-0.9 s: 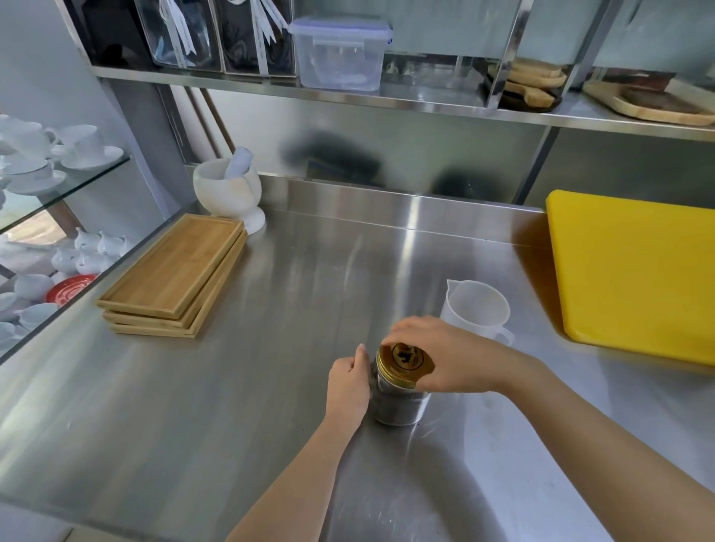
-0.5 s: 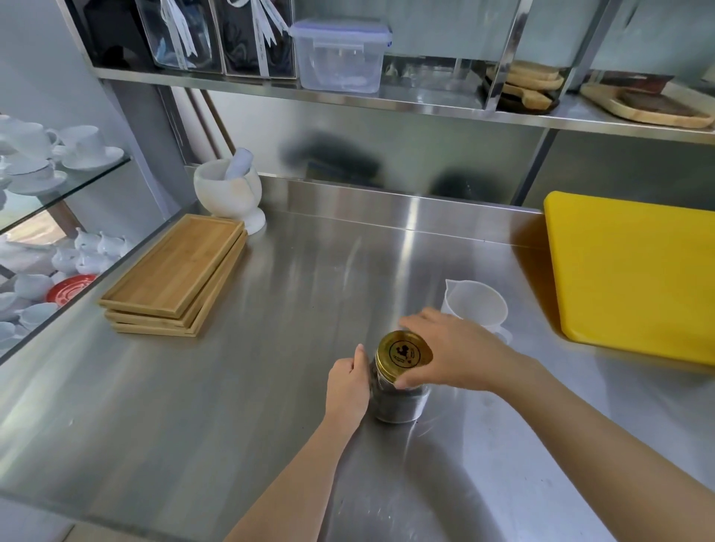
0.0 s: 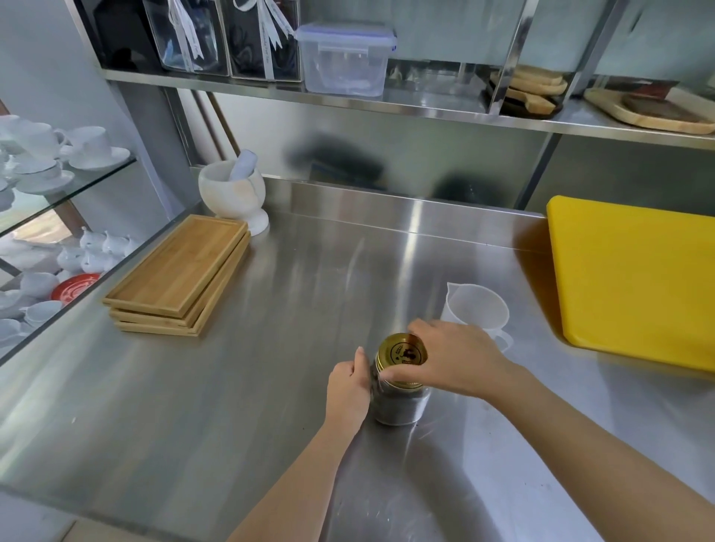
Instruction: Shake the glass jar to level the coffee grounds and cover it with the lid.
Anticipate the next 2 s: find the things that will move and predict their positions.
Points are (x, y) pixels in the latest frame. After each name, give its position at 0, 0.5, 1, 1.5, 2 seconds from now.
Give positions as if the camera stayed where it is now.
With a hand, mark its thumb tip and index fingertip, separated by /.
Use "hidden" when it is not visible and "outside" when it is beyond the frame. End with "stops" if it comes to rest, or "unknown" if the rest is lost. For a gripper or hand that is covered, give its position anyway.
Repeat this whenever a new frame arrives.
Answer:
right hand: (383, 373)/(409, 337) (377, 368)/(409, 341) (394, 388)/(375, 340) (380, 381)/(407, 354) (377, 382)/(417, 361)

